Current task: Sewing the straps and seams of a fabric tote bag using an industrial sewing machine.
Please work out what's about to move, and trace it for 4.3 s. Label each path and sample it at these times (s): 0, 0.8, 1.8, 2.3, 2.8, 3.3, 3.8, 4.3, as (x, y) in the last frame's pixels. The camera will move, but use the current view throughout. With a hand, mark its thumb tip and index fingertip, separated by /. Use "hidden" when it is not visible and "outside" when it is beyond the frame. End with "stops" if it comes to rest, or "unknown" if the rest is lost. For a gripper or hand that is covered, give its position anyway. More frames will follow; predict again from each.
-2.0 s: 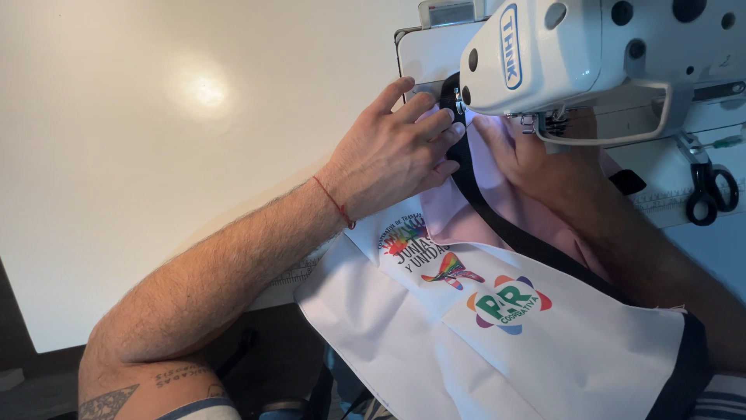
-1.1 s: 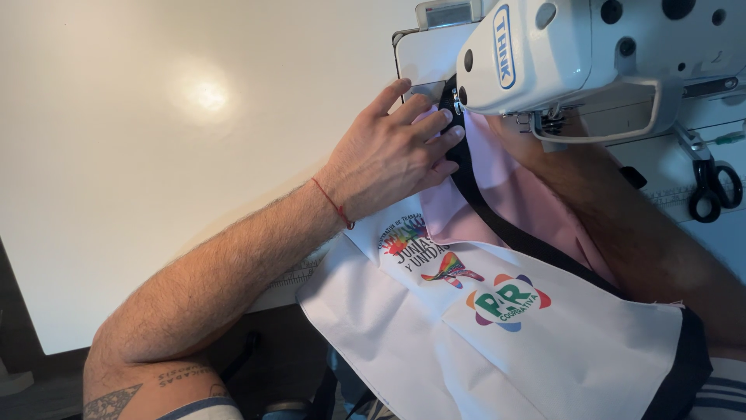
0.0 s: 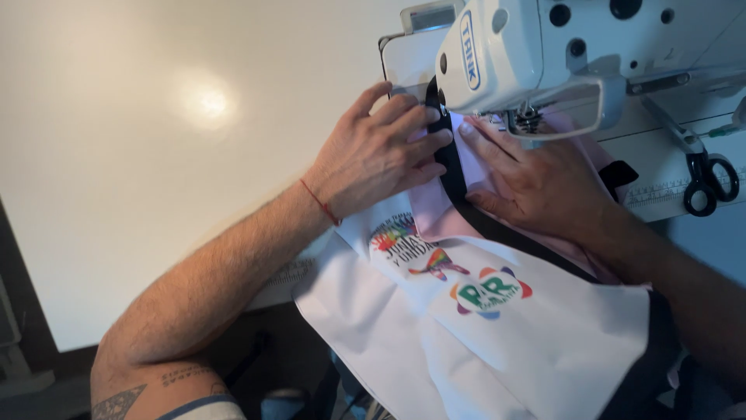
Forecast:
pink, white and black tote bag with black straps: (490, 268) (508, 264) (506, 264) (496, 261) (498, 264) stops
left hand: (436, 169)/(437, 135) (439, 178)/(425, 132) (438, 189)/(458, 153) (434, 195)/(452, 158) (433, 194)/(452, 158) (436, 194)/(457, 159) (439, 193)/(460, 159) (442, 192)/(461, 159)
right hand: (471, 198)/(468, 133) (488, 218)/(467, 153) (671, 162)/(698, 130) (688, 206)/outside (673, 204)/(739, 154) (711, 200)/(714, 151) (677, 209)/(686, 182) (493, 263)/(457, 211)

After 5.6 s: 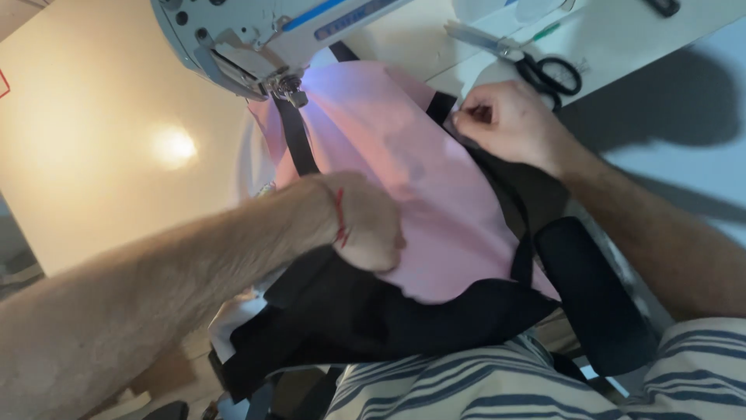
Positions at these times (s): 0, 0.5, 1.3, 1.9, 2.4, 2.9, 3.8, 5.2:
pink, white and black tote bag with black straps: (408, 222) (414, 237) (417, 241) (409, 238) (394, 212) (396, 219) (400, 226) (375, 222)
left hand: (385, 259)/(393, 246) (445, 204)/(479, 183) (393, 237)/(436, 197) (382, 267)/(438, 212) (455, 361)/(388, 325) (313, 329)/(249, 233) (271, 140)/(262, 153) (272, 154)/(256, 147)
right hand: (453, 125)/(463, 121) (464, 123)/(465, 126) (475, 79)/(476, 97) (500, 76)/(488, 110) (469, 15)/(487, 47) (439, 24)/(448, 43) (334, 205)/(328, 138) (378, 213)/(343, 152)

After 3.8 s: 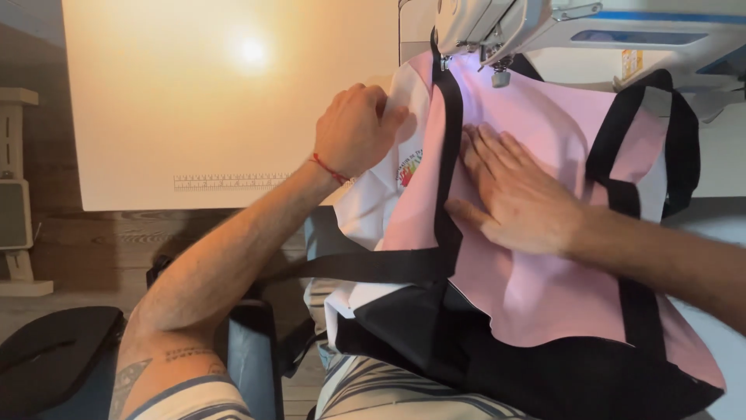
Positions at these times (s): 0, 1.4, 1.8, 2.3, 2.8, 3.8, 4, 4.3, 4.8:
pink, white and black tote bag with black straps: (507, 251) (478, 235) (475, 227) (484, 215) (489, 230) (482, 219) (477, 220) (480, 222) (484, 222)
left hand: (408, 107)/(383, 114) (407, 124)/(381, 106) (401, 116)/(374, 70) (376, 111)/(355, 83) (406, 98)/(391, 78) (398, 116)/(397, 108) (408, 127)/(411, 118) (442, 187)/(425, 186) (429, 156)/(408, 157)
right hand: (450, 203)/(470, 134) (477, 226)/(472, 153) (453, 200)/(443, 143) (492, 229)/(460, 184) (440, 190)/(441, 146) (461, 193)/(430, 156) (462, 195)/(428, 159) (465, 199)/(443, 164) (459, 191)/(434, 162)

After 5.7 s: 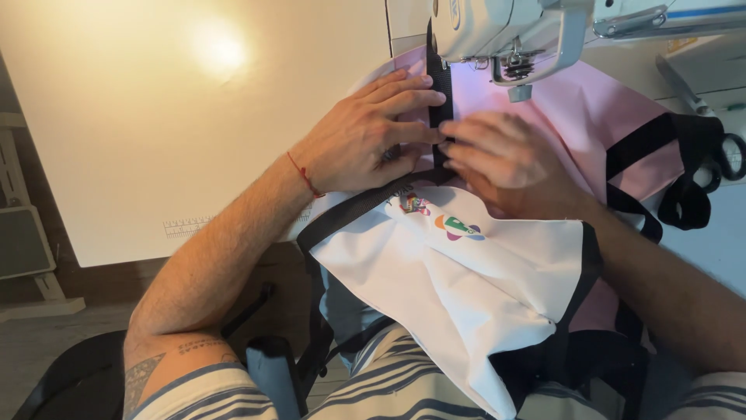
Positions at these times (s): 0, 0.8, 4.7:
pink, white and black tote bag with black straps: (501, 233) (487, 245) (494, 218)
left hand: (422, 162)/(435, 141) (417, 56)/(410, 48) unknown
right hand: (462, 174)/(450, 152) (450, 200)/(438, 161) (493, 123)/(472, 87)

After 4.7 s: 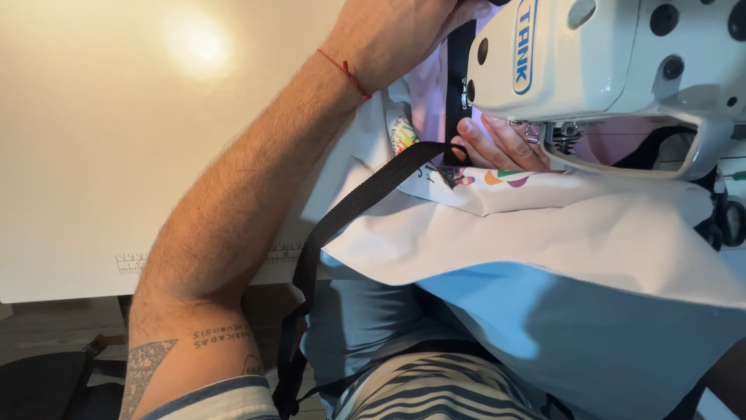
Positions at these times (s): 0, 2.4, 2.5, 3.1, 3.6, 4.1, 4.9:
pink, white and black tote bag with black straps: (530, 222) (515, 232) (515, 232) (513, 229) (512, 230) (515, 232) (501, 245)

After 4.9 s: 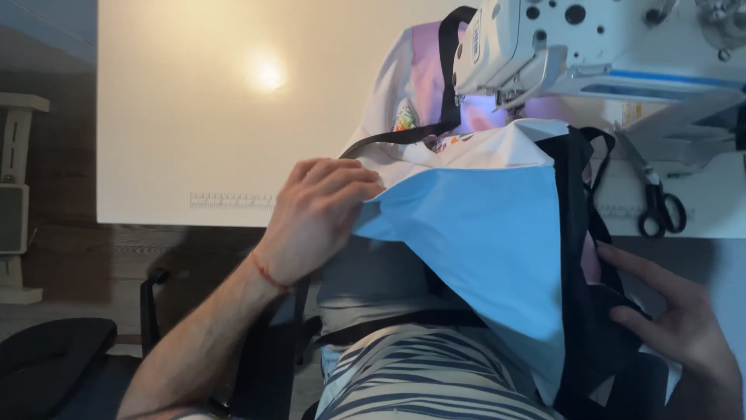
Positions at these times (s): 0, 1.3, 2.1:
pink, white and black tote bag with black straps: (484, 192) (406, 186) (359, 174)
left hand: (372, 220)/(380, 183) (393, 38)/outside (397, 126)/(400, 96)
right hand: (611, 307)/(613, 256) (466, 218)/(457, 205) (445, 139)/(468, 114)

